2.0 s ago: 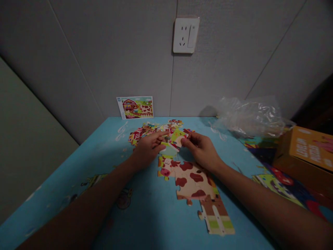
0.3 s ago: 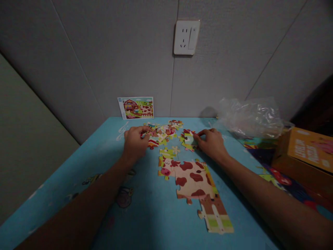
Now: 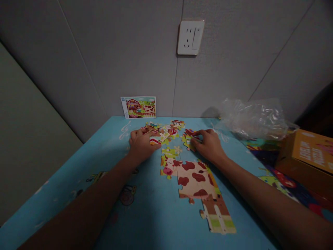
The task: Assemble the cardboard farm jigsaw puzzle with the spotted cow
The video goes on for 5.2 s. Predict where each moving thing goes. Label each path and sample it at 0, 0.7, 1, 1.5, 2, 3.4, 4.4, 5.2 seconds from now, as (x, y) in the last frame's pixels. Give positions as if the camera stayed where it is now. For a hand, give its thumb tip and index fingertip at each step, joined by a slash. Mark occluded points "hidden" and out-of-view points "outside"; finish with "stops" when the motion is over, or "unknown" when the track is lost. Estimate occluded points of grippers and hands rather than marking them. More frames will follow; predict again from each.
red and white striped puzzle piece: (155, 140) (180, 138) (190, 136) (189, 138) (191, 140) stops
white fence puzzle piece: hidden hidden (163, 137) (164, 138) (167, 137) (187, 187) (197, 213) (195, 216)
left hand: (160, 145)/(156, 135) (164, 137)/(165, 132) (161, 144)/(161, 137) (161, 145)/(160, 140) (165, 143)/(166, 134) (180, 168)/(182, 166) (177, 190)/(189, 172) (177, 191)/(189, 174)
right hand: (193, 138)/(194, 134) (190, 136)/(190, 140) (199, 136)/(200, 138) (192, 138)/(191, 137) (188, 139)/(187, 140) (188, 182)/(197, 189) (199, 209)/(207, 209) (196, 211)/(206, 209)

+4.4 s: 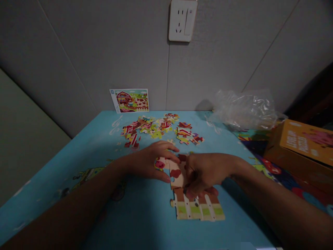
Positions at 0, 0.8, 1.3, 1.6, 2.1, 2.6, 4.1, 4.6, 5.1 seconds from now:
white fence puzzle piece: (187, 205) (184, 208) (182, 210) (181, 214) stops
red barn window puzzle piece: hidden hidden hidden hidden hidden hidden (167, 140) (170, 143) (171, 149)
left hand: (168, 184)/(180, 166) (168, 185)/(180, 167) (168, 182)/(179, 165) (162, 148)/(168, 149) (161, 152)/(166, 151) (163, 150)/(166, 151) (165, 148)/(168, 131) (164, 146)/(165, 145) (169, 162)/(174, 146)
right hand: (189, 201)/(197, 201) (186, 203)/(196, 200) (186, 204)/(203, 210) (181, 202)/(191, 212) (165, 178)/(177, 186) (165, 175)/(181, 184) (169, 144)/(175, 153) (172, 137)/(181, 145) (163, 153)/(167, 157)

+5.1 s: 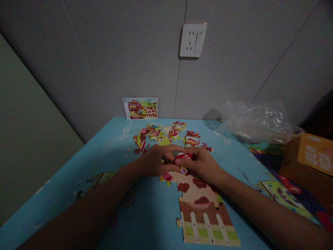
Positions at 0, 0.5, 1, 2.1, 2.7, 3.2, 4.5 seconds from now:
red barn window puzzle piece: (183, 157) (178, 147) (177, 144) (190, 137) stops
brown puzzle piece with green stripe: (143, 135) (143, 135) (143, 135) (146, 132) (179, 148) (178, 146) (176, 142)
left hand: (180, 170)/(185, 154) (178, 161)/(173, 145) (177, 153)/(174, 139) (154, 134)/(151, 124) (172, 146)/(176, 141) (176, 154)/(171, 151) (176, 151)/(169, 145)
right hand: (174, 161)/(177, 164) (180, 149)/(189, 158) (181, 150)/(185, 158) (192, 136)/(197, 150) (182, 146)/(186, 156) (183, 145)/(187, 156) (184, 145)/(190, 156)

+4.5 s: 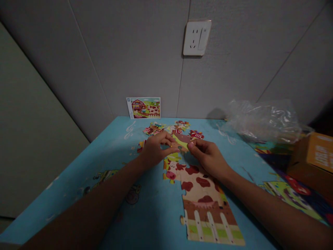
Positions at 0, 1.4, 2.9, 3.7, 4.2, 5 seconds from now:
brown puzzle piece with green stripe: (180, 141) (182, 153) (181, 155) (182, 164) (178, 187) (174, 185)
left hand: (179, 150)/(172, 144) (180, 157)/(184, 139) (174, 149)/(180, 147) (182, 163)/(185, 152) (179, 183)/(173, 174) (180, 174)/(172, 172)
right hand: (188, 144)/(194, 155) (184, 149)/(189, 159) (188, 145)/(187, 153) (182, 154)/(189, 164) (177, 176)/(181, 179) (175, 182)/(180, 183)

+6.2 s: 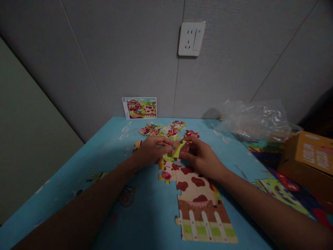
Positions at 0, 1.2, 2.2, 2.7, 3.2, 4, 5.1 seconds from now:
brown puzzle piece with green stripe: (179, 149) (178, 146) (169, 160) (171, 172) (170, 179) (169, 209) (169, 224)
left hand: (173, 149)/(173, 148) (175, 151)/(170, 148) (173, 153)/(166, 160) (174, 166)/(171, 172) (174, 165)/(171, 171) (174, 199)/(173, 195) (174, 208)/(182, 208)
right hand: (181, 154)/(180, 144) (181, 149)/(184, 142) (175, 164)/(179, 162) (176, 163)/(183, 171) (175, 170)/(184, 179) (178, 174)/(182, 179) (177, 176)/(182, 178)

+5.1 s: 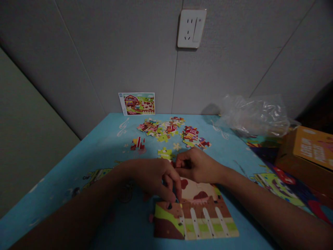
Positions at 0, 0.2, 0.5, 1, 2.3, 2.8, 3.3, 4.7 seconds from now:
left hand: (173, 204)/(181, 204) (177, 195)/(182, 199) (179, 201)/(190, 205) (179, 224)/(194, 213) (171, 169)/(172, 170) (169, 180)/(173, 170) (167, 173)/(176, 169) (168, 169)/(176, 168)
right hand: (176, 172)/(181, 174) (175, 172)/(181, 175) (175, 172)/(181, 174) (175, 171)/(181, 173) (180, 178)/(182, 172) (181, 186)/(188, 180) (174, 249)/(164, 208) (168, 247)/(172, 215)

